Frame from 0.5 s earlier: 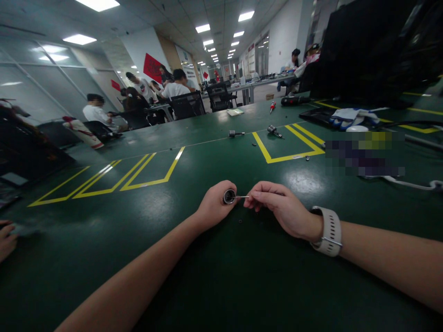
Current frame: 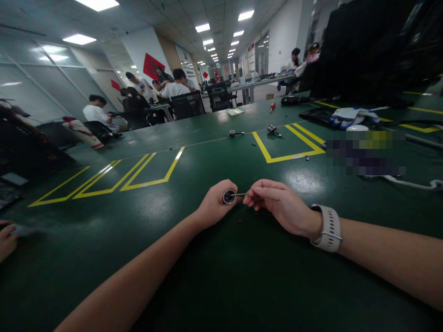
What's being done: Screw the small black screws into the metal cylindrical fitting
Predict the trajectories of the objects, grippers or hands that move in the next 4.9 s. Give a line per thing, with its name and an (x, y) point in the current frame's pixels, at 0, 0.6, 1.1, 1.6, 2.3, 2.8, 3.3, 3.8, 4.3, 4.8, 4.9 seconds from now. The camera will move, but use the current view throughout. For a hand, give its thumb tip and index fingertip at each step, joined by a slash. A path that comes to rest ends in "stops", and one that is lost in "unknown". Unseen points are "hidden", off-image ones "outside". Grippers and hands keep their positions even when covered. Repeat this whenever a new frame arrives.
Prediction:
metal cylindrical fitting: (228, 196) (233, 201) (233, 202) (233, 201) (216, 183) (215, 183) (203, 177) (206, 189) (225, 205) (228, 209) (228, 209)
purple-handled screwdriver: (244, 195) (249, 197) (259, 199) (259, 198) (247, 208) (230, 310) (246, 217) (275, 186) (274, 194) (271, 194) (270, 194)
left hand: (240, 197)/(235, 199) (234, 199)/(237, 202) (232, 199)/(237, 200) (241, 200)/(238, 201) (226, 184)/(220, 182) (227, 182)/(219, 182) (215, 173)/(209, 176) (221, 180)/(218, 186) (227, 208)/(229, 193) (230, 213)/(232, 197) (231, 214)/(233, 198)
right hand: (254, 190)/(251, 196) (256, 192)/(254, 202) (261, 190)/(264, 202) (261, 191)/(265, 202) (242, 218)/(233, 210) (252, 307)/(232, 331) (249, 223)/(237, 227) (265, 183)/(267, 192) (264, 195)/(265, 204) (264, 189)/(265, 199) (266, 187)/(266, 197)

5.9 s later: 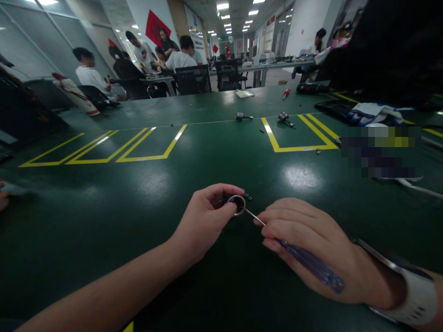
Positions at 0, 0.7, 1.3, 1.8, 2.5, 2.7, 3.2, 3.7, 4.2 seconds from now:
metal cylindrical fitting: (236, 205) (236, 206) (237, 199) (239, 196) (241, 199) (242, 200) (239, 205) (237, 204) (234, 183)
purple-handled screwdriver: (291, 248) (286, 255) (286, 183) (289, 191) (300, 212) (297, 216) (297, 231) (300, 232) (284, 186)
small black screw: (250, 197) (250, 197) (250, 197) (261, 210) (242, 197) hidden hidden hidden hidden
left hand: (241, 204)/(246, 194) (244, 204)/(248, 194) (244, 203)/(240, 188) (245, 201)/(241, 186) (247, 203)/(245, 186) (248, 205)/(246, 189) (246, 202)/(250, 193) (243, 198)/(246, 190) (240, 190)/(238, 175)
right hand: (269, 246)/(257, 244) (264, 247)/(258, 247) (278, 177)/(274, 183) (274, 189)/(274, 203) (282, 216)/(274, 211) (276, 220)/(268, 213) (275, 232)/(264, 228) (278, 230)/(268, 227) (272, 184)/(267, 191)

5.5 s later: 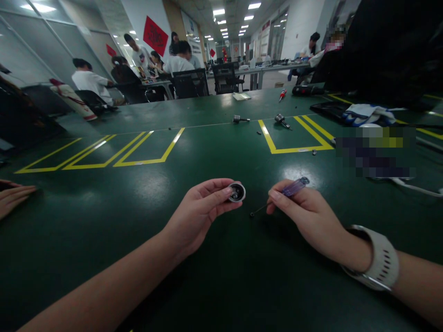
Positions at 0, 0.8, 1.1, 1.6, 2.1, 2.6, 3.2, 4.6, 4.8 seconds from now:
metal cylindrical fitting: (236, 192) (240, 196) (239, 197) (233, 190) (238, 193) (252, 206) (251, 205) (244, 205) (242, 209)
purple-handled screwdriver: (282, 196) (311, 230) (307, 225) (283, 205) (280, 202) (281, 237) (295, 215) (290, 245) (291, 249)
left hand: (234, 191)/(235, 182) (241, 196)/(238, 188) (241, 197)/(238, 188) (236, 191)/(230, 183) (240, 196)/(236, 186) (250, 209)/(246, 191) (249, 207)/(243, 189) (246, 207)/(245, 194) (246, 208)/(246, 196)
right hand: (270, 193)/(268, 204) (283, 229)/(280, 231) (283, 226)/(279, 226) (269, 205)/(267, 212) (265, 204)/(264, 215) (268, 240)/(264, 246) (278, 218)/(273, 228) (268, 238)/(263, 237) (268, 239)/(264, 243)

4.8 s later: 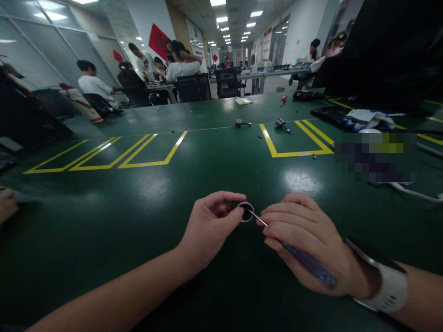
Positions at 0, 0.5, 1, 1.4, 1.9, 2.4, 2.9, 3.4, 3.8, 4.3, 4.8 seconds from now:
purple-handled screwdriver: (292, 250) (291, 251) (294, 252) (291, 252) (289, 252) (288, 251) (293, 251) (292, 248) (290, 254) (294, 243) (294, 209)
right hand: (270, 240)/(266, 244) (270, 243)/(267, 247) (271, 243)/(266, 245) (271, 243)/(266, 245) (270, 242)/(266, 246) (267, 243)/(263, 244) (272, 245)/(267, 246) (272, 244)/(264, 242) (268, 247)/(263, 246) (273, 240)/(261, 238) (278, 212)/(266, 210)

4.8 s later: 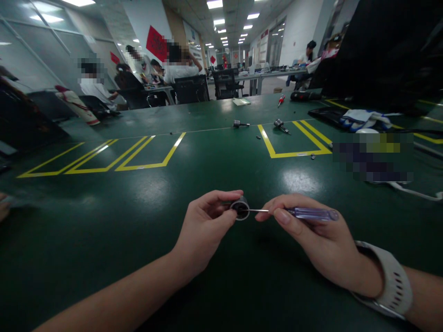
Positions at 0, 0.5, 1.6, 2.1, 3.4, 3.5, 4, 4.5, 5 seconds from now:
metal cylindrical fitting: (239, 209) (237, 207) (237, 207) (237, 211) (209, 177) stops
purple-handled screwdriver: (293, 212) (289, 205) (286, 229) (284, 255) (240, 173) (238, 176) (238, 186) (236, 181) (226, 178)
left hand: (241, 211)/(244, 197) (239, 206)/(241, 194) (240, 207)/(241, 195) (240, 209)/(241, 203) (223, 181)/(216, 177) (222, 181)/(216, 181) (219, 179)/(209, 183) stops
right hand: (277, 215)/(265, 213) (278, 207)/(268, 206) (268, 230)/(257, 223) (264, 252)/(253, 245) (232, 168)/(226, 176) (229, 172)/(224, 177) (226, 184)/(221, 188) (228, 178)/(222, 183) (233, 173)/(227, 179)

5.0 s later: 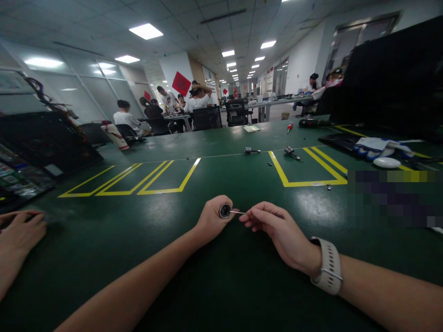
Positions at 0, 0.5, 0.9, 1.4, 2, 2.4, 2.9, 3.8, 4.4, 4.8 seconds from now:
metal cylindrical fitting: (225, 211) (226, 212) (228, 214) (228, 216) (229, 218) (229, 219) (231, 221) (231, 219) (226, 215) (227, 216)
purple-handled screwdriver: (245, 214) (245, 214) (245, 214) (246, 216) (250, 220) (257, 225) (265, 229) (257, 237) (245, 219) (247, 219)
left hand: (236, 211)/(228, 216) (236, 212)/(230, 217) (236, 214)/(232, 219) (237, 217)/(232, 220) (239, 220)/(233, 222) (240, 220)/(233, 223) (243, 226)/(236, 226) (238, 220)/(234, 223) (238, 217)/(231, 219) (236, 217)/(232, 221)
right hand: (252, 210)/(247, 215) (250, 209)/(246, 214) (252, 208)/(250, 212) (253, 209)/(251, 214) (257, 213)/(256, 219) (259, 216)/(260, 225) (257, 223)/(256, 235) (247, 234)/(243, 241) (252, 216)/(248, 222) (252, 215)/(249, 223)

